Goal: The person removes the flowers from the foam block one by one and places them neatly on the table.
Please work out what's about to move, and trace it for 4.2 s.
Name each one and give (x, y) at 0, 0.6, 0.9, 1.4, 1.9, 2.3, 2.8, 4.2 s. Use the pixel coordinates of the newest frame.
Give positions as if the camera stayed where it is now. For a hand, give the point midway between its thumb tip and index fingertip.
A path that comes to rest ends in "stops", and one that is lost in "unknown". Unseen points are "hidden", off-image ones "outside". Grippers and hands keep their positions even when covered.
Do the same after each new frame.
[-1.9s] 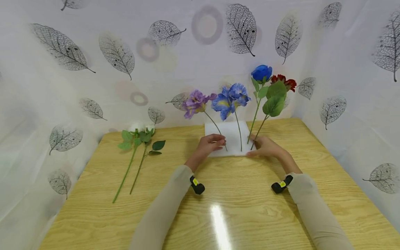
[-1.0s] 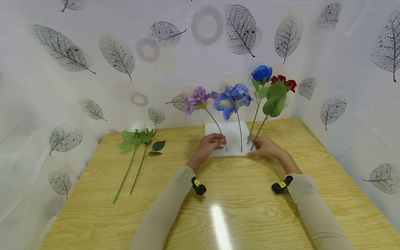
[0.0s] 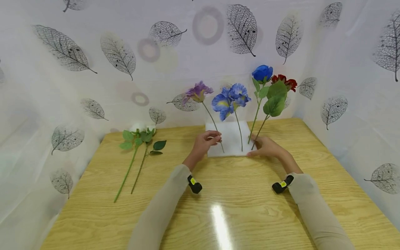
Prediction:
purple artificial flower: (200, 97) (197, 95) (195, 94) (193, 95) (180, 96) (167, 96) (158, 100) (164, 122)
left hand: (220, 136) (212, 135) (207, 136) (196, 138) (181, 139) (169, 140) (158, 144) (158, 160)

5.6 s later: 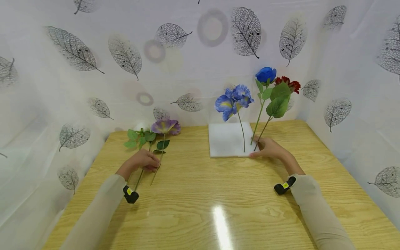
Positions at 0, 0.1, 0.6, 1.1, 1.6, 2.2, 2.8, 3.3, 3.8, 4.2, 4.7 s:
left hand: (159, 164) (160, 164) (160, 165) (160, 165) (160, 165) (159, 165) (160, 164) (161, 157) (174, 147) (195, 141) (223, 134)

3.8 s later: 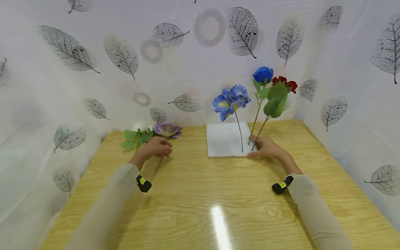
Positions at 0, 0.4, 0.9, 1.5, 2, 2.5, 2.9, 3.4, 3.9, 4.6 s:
left hand: (172, 148) (192, 141) (220, 134) (235, 129) (240, 131) (242, 133) stops

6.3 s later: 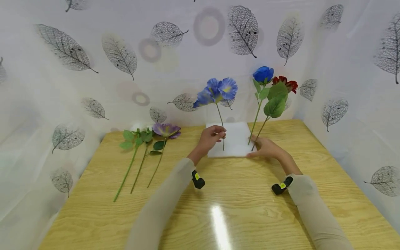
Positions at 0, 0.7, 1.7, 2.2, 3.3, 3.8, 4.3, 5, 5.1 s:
blue artificial iris: (216, 97) (201, 98) (190, 108) (190, 117) (188, 128) (180, 129) (175, 130) stops
left hand: (225, 132) (210, 135) (192, 145) (189, 152) (188, 159) (181, 159) (175, 160) stops

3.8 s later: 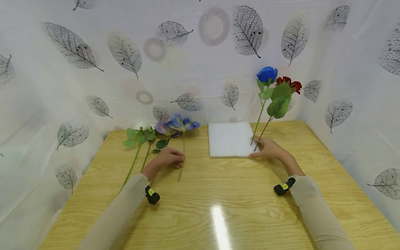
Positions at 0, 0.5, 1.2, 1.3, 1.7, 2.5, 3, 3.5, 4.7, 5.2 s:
left hand: (184, 158) (178, 158) (177, 160) (177, 160) (177, 161) (177, 161) (177, 162) (177, 161) (209, 148) (239, 136)

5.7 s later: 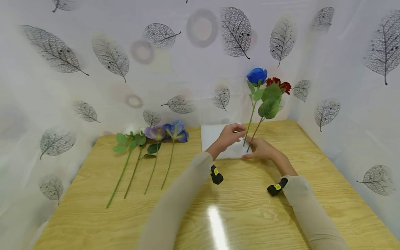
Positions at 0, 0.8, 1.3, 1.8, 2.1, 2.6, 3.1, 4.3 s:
red artificial flower with broad leaves: (270, 104) (270, 104) (269, 105) (267, 109) (263, 110) (262, 108) (260, 108) (257, 102)
left hand: (246, 131) (256, 131) (255, 133) (254, 139) (253, 140) (252, 139) (251, 139) (247, 133)

